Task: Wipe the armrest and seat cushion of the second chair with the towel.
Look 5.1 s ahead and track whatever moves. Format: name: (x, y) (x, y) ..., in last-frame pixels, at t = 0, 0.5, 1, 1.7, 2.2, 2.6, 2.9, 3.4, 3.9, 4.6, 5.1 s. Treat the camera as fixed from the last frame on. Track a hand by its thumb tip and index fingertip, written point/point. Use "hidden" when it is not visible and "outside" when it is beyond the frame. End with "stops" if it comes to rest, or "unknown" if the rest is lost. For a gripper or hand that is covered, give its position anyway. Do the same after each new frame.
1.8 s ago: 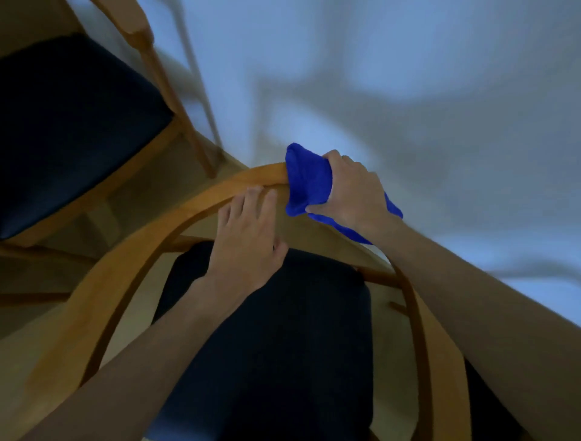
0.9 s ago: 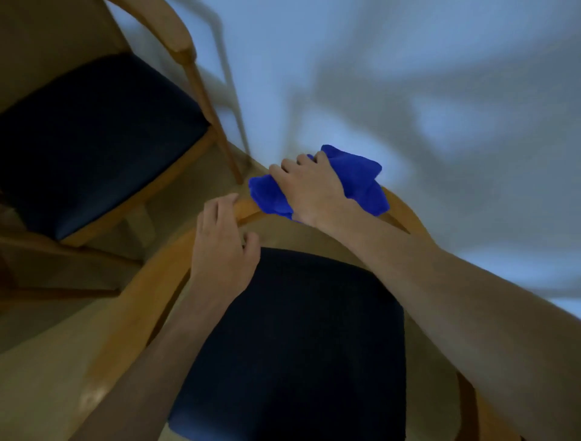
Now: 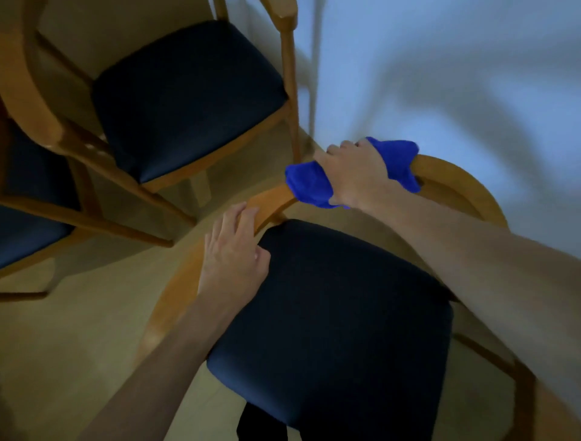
blue towel: (354, 173) (479, 228) (495, 265) (369, 167) (258, 202) (185, 287) (166, 318) (259, 208) (425, 178) (538, 370) outside
left hand: (259, 247)/(255, 208) (394, 256)/(409, 218) (417, 255)/(433, 217) (259, 235)/(254, 199) (143, 293)/(138, 261) (90, 364)/(86, 326) (84, 354)/(84, 320) (214, 272)/(201, 237) (380, 224)/(382, 177) (514, 370)/(545, 331) outside
right hand: (329, 194)/(320, 162) (453, 233)/(492, 215) (466, 250)/(503, 234) (331, 191)/(315, 166) (248, 244)/(214, 214) (183, 344)/(136, 324) (178, 381)/(116, 373) (261, 247)/(232, 199) (403, 196)/(428, 153) (508, 356)/(579, 358) outside

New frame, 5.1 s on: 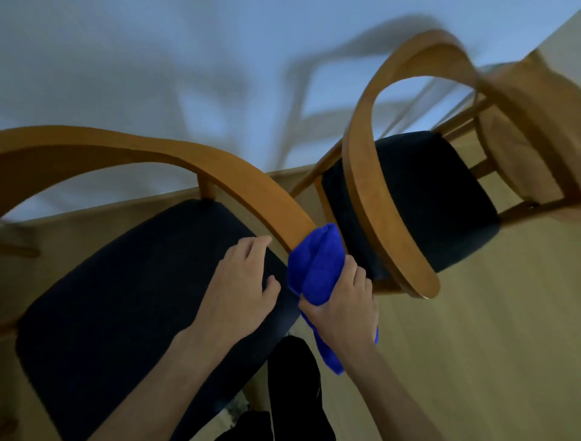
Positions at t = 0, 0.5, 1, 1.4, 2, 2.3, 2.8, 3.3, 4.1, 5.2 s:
blue towel: (323, 282) (307, 252) (215, 171) (202, 166) (305, 245) (255, 195) (139, 152) (251, 190) (260, 198) (89, 301)
left hand: (277, 273)/(273, 231) (255, 261)/(247, 222) (164, 214)/(141, 182) (179, 230)/(159, 198) (266, 240)/(260, 216) (229, 227)/(222, 208) (138, 225)/(123, 214) (216, 244)/(207, 217) (225, 246)/(215, 218) (46, 285)/(70, 273)
right hand: (296, 295)/(344, 256) (276, 250)/(324, 219) (183, 175)/(204, 141) (174, 170)/(187, 136) (276, 248)/(320, 219) (228, 189)/(262, 165) (108, 159)/(115, 123) (229, 191)/(255, 162) (230, 200)/(266, 166) (125, 319)/(70, 279)

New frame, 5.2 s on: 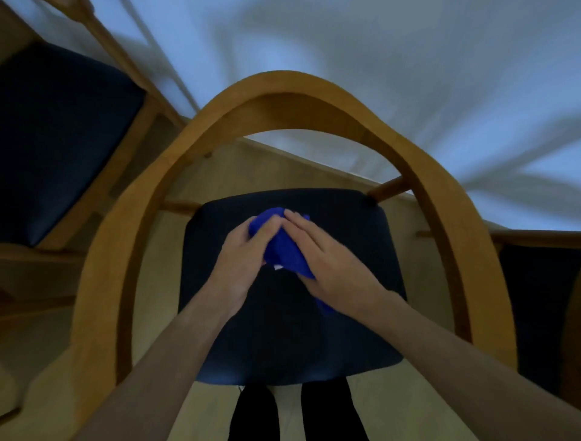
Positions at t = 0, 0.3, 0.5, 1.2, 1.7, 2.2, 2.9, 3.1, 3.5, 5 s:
blue towel: (287, 247) (257, 253) (261, 262) (286, 264) (293, 262) (296, 289) (271, 192) (275, 221) (280, 283) (340, 225)
left hand: (278, 219)/(289, 216) (250, 273)/(268, 259) (230, 257)/(250, 239) (262, 291)/(269, 283) (266, 261)/(267, 247) (281, 305)/(281, 278) (251, 198)/(258, 188) (254, 234)/(262, 216) (257, 283)/(269, 276) (320, 225)/(331, 206)
right hand: (294, 275)/(282, 219) (290, 299)/(272, 228) (280, 255)/(277, 239) (312, 298)/(307, 287) (311, 258)/(308, 243) (310, 302)/(300, 266) (289, 200)/(281, 180) (302, 236)/(284, 213) (294, 298)/(280, 258) (352, 243)/(346, 210)

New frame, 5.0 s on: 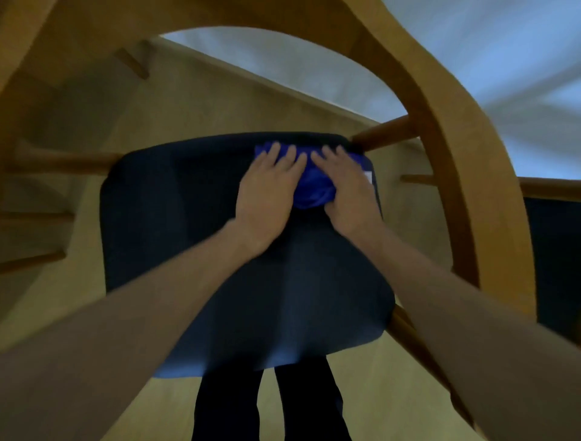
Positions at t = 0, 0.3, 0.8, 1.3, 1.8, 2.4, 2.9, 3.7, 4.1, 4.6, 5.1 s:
blue towel: (311, 176) (311, 277) (341, 159) (355, 183) (340, 264) (325, 145) (345, 173) (370, 199) (199, 259) (179, 119) (169, 278)
left hand: (283, 177)/(299, 150) (287, 285)/(306, 258) (327, 154)/(340, 132) (334, 173)/(352, 161) (315, 263)/(346, 241) (273, 156)/(278, 110) (287, 169)/(294, 133) (194, 253)/(192, 223) (114, 303)/(109, 273) (103, 305)/(89, 279) (107, 302)/(86, 275)
right hand: (327, 200)/(320, 155) (318, 285)/(309, 253) (354, 175)/(352, 148) (364, 195)/(365, 167) (336, 300)/(352, 254) (330, 154)/(325, 110) (365, 201)/(364, 161) (369, 227)/(371, 195) (215, 296)/(209, 245) (211, 141)/(196, 116) (198, 281)/(159, 268)

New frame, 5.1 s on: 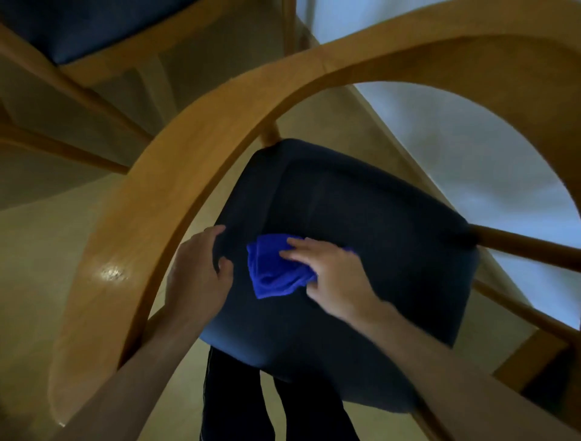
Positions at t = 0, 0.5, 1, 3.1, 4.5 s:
blue towel: (285, 265) (308, 192) (318, 147) (265, 179) (264, 297)
left hand: (225, 256)/(220, 222) (225, 255)/(218, 224) (231, 260)/(223, 227) (227, 205)/(236, 184) (234, 328)/(243, 292)
right hand: (308, 282)/(282, 252) (324, 224)/(303, 186) (342, 162)/(328, 124) (285, 191)/(270, 169) (281, 303)/(244, 272)

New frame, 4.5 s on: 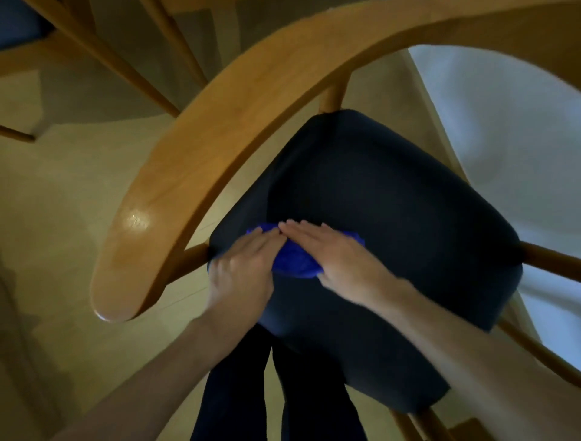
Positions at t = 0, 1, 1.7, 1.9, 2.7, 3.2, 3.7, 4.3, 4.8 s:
blue towel: (298, 252) (267, 184) (241, 258) (234, 217) (215, 279) (253, 315) (221, 273) (217, 271) (274, 324)
left hand: (262, 273)/(280, 240) (191, 312)/(203, 293) (196, 314)/(194, 276) (196, 327)/(188, 275) (213, 333)/(178, 295) (278, 343)/(224, 300) (215, 325)/(211, 301) (207, 309)/(202, 288) (254, 368)/(254, 341)
right hand: (311, 264)/(284, 222) (288, 198)/(273, 163) (274, 265)/(243, 236) (243, 223)/(221, 221) (241, 277)/(202, 270) (268, 322)/(233, 312) (246, 267)/(211, 251) (226, 254)/(203, 248) (299, 322)/(263, 296)

